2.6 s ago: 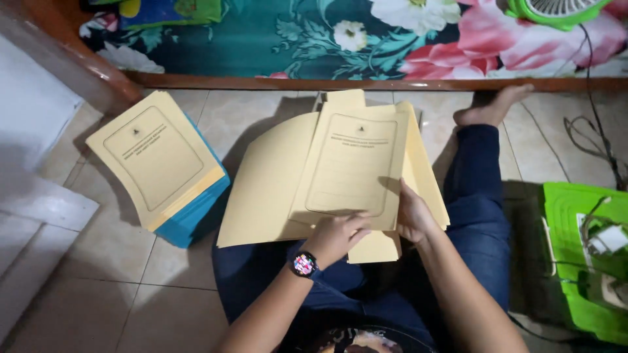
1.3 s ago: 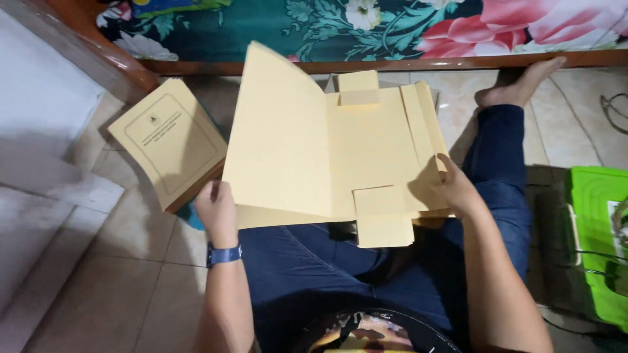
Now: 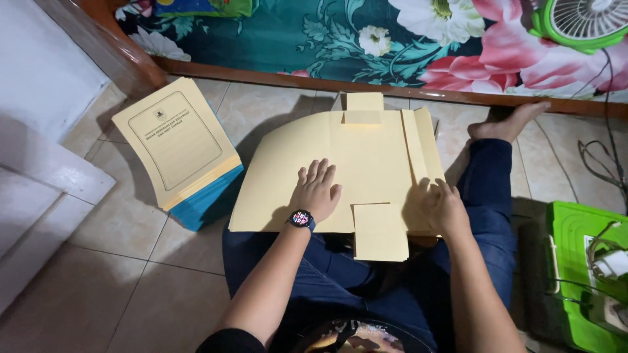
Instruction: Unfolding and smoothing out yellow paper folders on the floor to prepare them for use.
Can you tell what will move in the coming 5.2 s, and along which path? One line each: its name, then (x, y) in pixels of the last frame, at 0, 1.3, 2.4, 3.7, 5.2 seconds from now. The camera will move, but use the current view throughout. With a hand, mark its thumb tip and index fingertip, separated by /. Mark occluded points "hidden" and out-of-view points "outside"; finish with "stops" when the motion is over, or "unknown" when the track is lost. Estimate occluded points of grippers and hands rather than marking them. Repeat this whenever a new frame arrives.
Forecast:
right hand: (429, 210)/(437, 180) (397, 182)/(409, 159) (393, 227)/(411, 184) (335, 140)/(346, 115) (385, 249)/(397, 190)

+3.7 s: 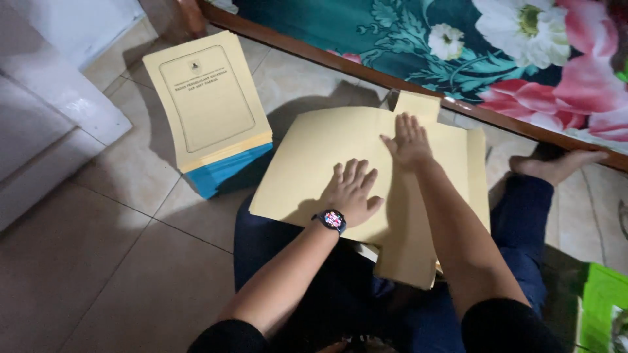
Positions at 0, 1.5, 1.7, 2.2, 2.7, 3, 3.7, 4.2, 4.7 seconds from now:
yellow paper folder: (206, 96) (206, 96) (206, 96) (206, 96) (206, 96) (213, 96) (236, 120) (243, 124) (399, 182)
left hand: (380, 196)/(373, 172) (379, 197)/(376, 171) (380, 196)/(375, 174) (353, 169)/(357, 163) (272, 132)/(275, 125) (273, 132)/(272, 122) (274, 156)/(277, 123) (259, 154)/(272, 130) (412, 243)/(427, 221)
right hand: (384, 140)/(402, 117) (409, 267)/(436, 209) (380, 262)/(413, 206) (412, 254)/(432, 205) (411, 258)/(433, 209) (414, 257)/(435, 207) (415, 254)/(436, 206) (414, 248)/(437, 205) (452, 221)/(446, 204)

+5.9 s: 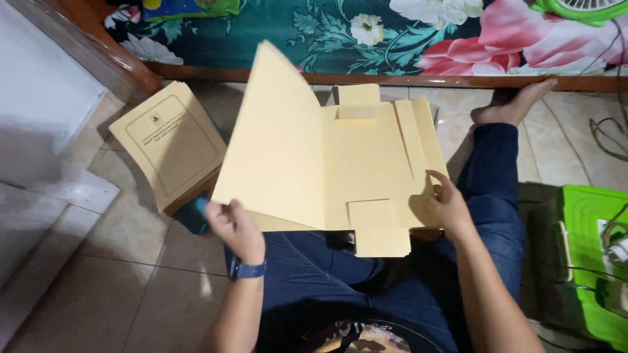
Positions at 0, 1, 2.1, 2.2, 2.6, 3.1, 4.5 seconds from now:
yellow paper folder: (326, 162) (334, 174) (332, 174) (329, 173) (329, 171) (339, 173) (330, 173)
left hand: (238, 197)/(224, 191) (339, 196)/(333, 178) (345, 196)/(330, 182) (345, 195)/(331, 182) (344, 191)/(330, 181) (345, 193)/(331, 183) (345, 198)/(336, 175)
right hand: (429, 202)/(432, 171) (433, 205)/(435, 176) (397, 168)/(411, 147) (395, 149)/(408, 129) (391, 149)/(405, 125) (368, 256)/(381, 188) (344, 123)/(358, 103)

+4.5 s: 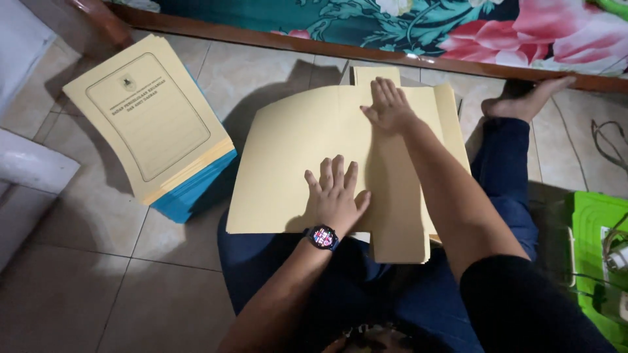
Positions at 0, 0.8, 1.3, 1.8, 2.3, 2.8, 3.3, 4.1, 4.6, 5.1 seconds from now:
yellow paper folder: (343, 162) (346, 162) (349, 158) (348, 159) (353, 169) stops
left hand: (363, 193)/(353, 166) (371, 192)/(356, 167) (369, 192)/(354, 167) (363, 192)/(350, 168) (354, 196)/(345, 171) (275, 174)/(274, 175) (221, 157)/(199, 140) (220, 149)/(203, 132) (214, 150)/(203, 139) (195, 149)/(198, 137)
right hand: (362, 104)/(377, 81) (417, 147)/(437, 124) (396, 226)/(432, 191) (381, 242)/(410, 187) (359, 243)/(372, 185) (359, 227)/(381, 183) (366, 225)/(383, 186) stops

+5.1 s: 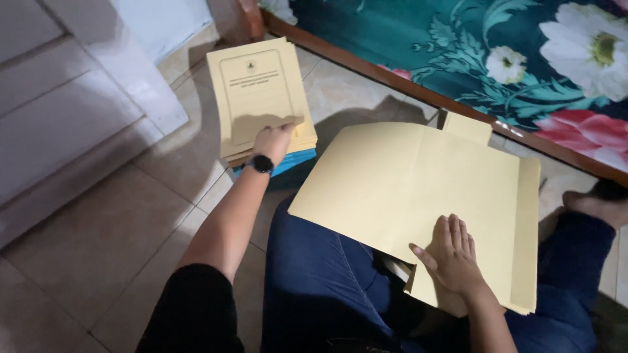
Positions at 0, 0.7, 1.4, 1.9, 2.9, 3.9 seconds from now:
yellow paper folder: (259, 97) (449, 189) (424, 210) (426, 190) (429, 189) (423, 190)
left hand: (286, 133)/(290, 125) (403, 173)/(410, 162) (349, 207)/(353, 204) (355, 207)/(355, 204) (354, 207)/(352, 207) (430, 195)/(430, 176)
right hand: (417, 247)/(444, 219) (496, 233)/(488, 219) (463, 263)/(473, 230) (489, 266)/(516, 240) (537, 262)/(542, 249) (530, 263)/(535, 244)

